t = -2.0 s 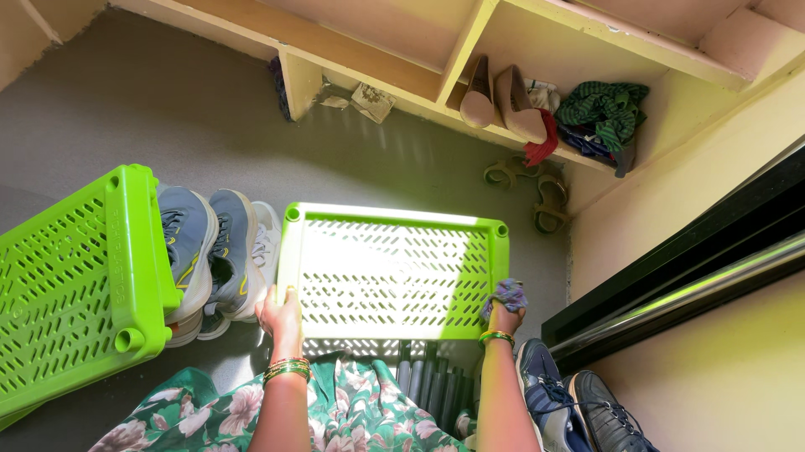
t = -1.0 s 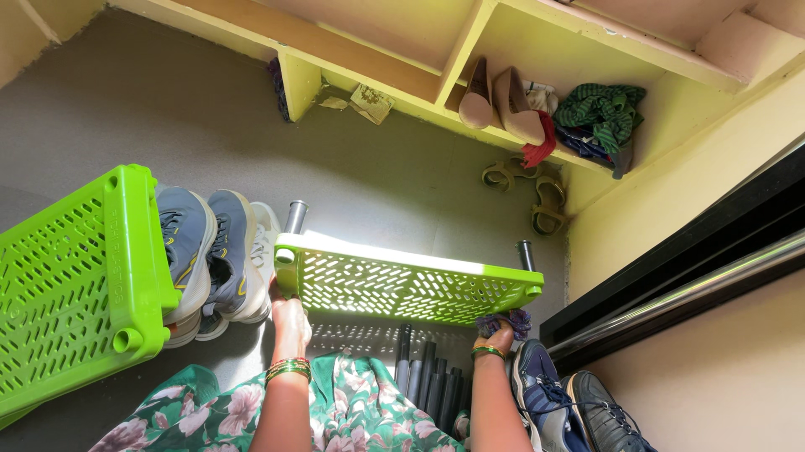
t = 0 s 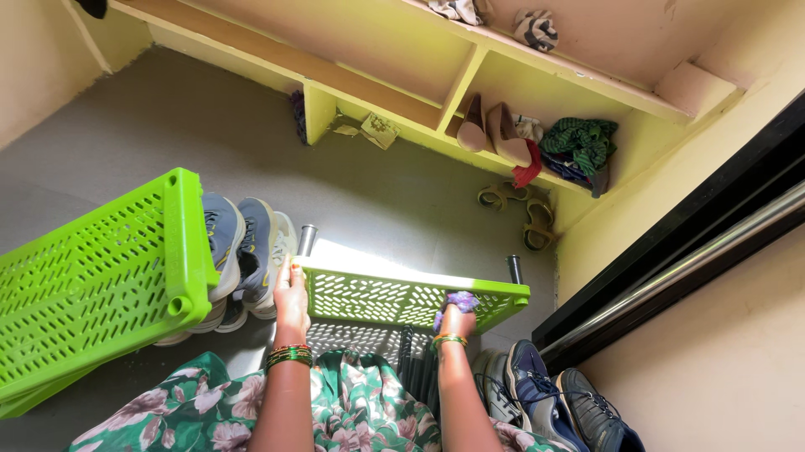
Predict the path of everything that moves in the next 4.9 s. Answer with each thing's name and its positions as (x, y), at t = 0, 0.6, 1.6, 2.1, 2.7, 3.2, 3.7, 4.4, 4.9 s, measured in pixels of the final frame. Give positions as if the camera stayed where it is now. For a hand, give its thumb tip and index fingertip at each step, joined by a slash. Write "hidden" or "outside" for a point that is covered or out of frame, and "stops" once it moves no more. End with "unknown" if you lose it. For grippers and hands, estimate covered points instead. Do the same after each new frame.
purple cloth: (458, 304) (342, 252) (330, 230) (313, 228) (309, 232) (306, 241) (307, 238) (300, 273) (321, 273)
left hand: (296, 266)/(290, 255) (297, 273)/(291, 263) (301, 279)/(296, 269) (302, 279)/(299, 270) (299, 280)/(296, 269) (303, 279)/(298, 272) (304, 277)/(297, 267) (303, 271)/(305, 263) (324, 279)/(307, 245)
right hand: (452, 298)/(450, 304) (339, 265)/(351, 252) (330, 244)/(344, 233) (322, 239)/(324, 225) (308, 249)/(330, 234) (306, 254)/(328, 233) (309, 251)/(322, 233) (314, 285)/(297, 256) (324, 271)/(330, 242)

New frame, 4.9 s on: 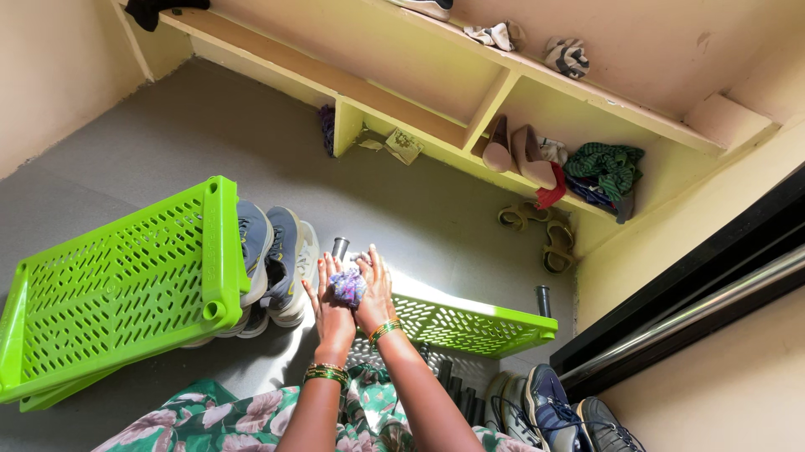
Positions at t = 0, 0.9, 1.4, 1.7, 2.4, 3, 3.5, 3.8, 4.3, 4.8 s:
green plastic rack shelf with legs: (435, 320) (435, 323) (434, 324) (435, 323) (433, 321) (412, 320) stops
purple cloth: (347, 286) (420, 306) (473, 316) (460, 320) (458, 317) (494, 323) (527, 305) (526, 302) (526, 296) (523, 309)
left hand: (349, 293)/(335, 258) (396, 327)/(411, 286) (402, 326)/(419, 286) (405, 322)/(435, 295) (418, 328)/(446, 293) (430, 325)/(452, 291) (443, 330)/(460, 306) (446, 334)/(464, 308) (468, 354)/(496, 317) (464, 347)/(490, 307)
right hand: (350, 285)/(357, 256) (434, 308)/(432, 285) (493, 337)/(488, 300) (482, 325)/(469, 295) (479, 324)/(468, 291) (511, 341)/(511, 305) (528, 326)/(549, 304) (521, 314)/(541, 304) (527, 312)/(535, 306) (515, 321)/(538, 294)

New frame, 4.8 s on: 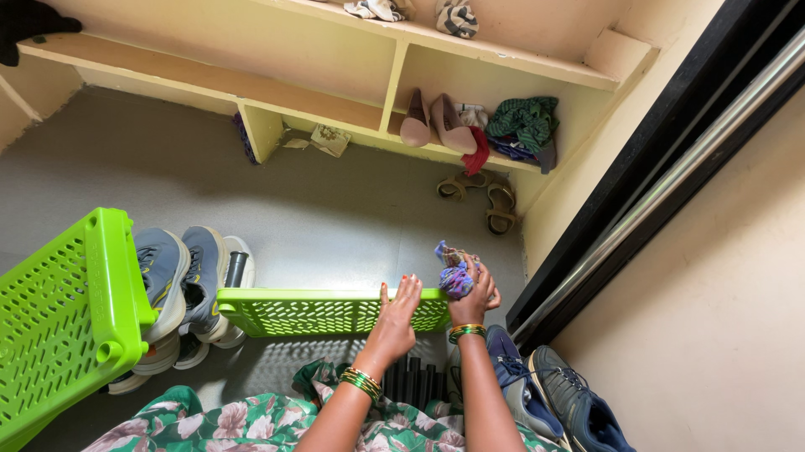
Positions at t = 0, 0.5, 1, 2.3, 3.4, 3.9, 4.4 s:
green plastic rack shelf with legs: (343, 311) (346, 314) (351, 307) (355, 294) (363, 289) (366, 283) (375, 287)
purple cloth: (455, 274) (402, 293) (412, 285) (408, 271) (472, 301) (466, 302) (480, 289)
left hand: (400, 322)/(417, 278) (388, 315)/(382, 260) (328, 315)/(320, 270) (257, 299)/(219, 289) (259, 284)/(235, 275) (264, 287)/(236, 278) (280, 283)/(252, 273)
right hand: (451, 286)/(466, 257) (397, 298)/(405, 275) (414, 294)/(422, 265) (420, 282)/(412, 257) (469, 290)/(477, 288) (466, 300)/(475, 288) (479, 286)/(487, 294)

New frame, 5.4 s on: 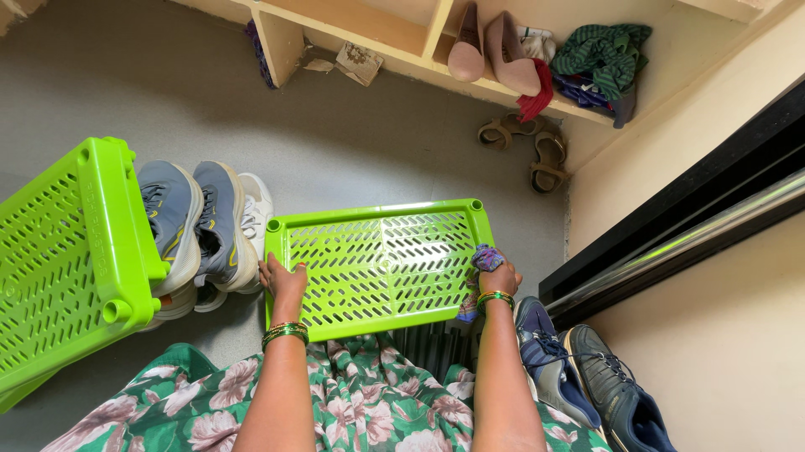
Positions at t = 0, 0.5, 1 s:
green plastic rack shelf with legs: (384, 267) (384, 262) (395, 242)
purple cloth: (484, 264) (483, 279) (485, 285)
left hand: (302, 265)/(266, 253) (280, 295)/(267, 296) (302, 269)/(269, 257)
right hand: (487, 273)/(494, 249) (485, 286)/(499, 277) (487, 290)/(507, 286)

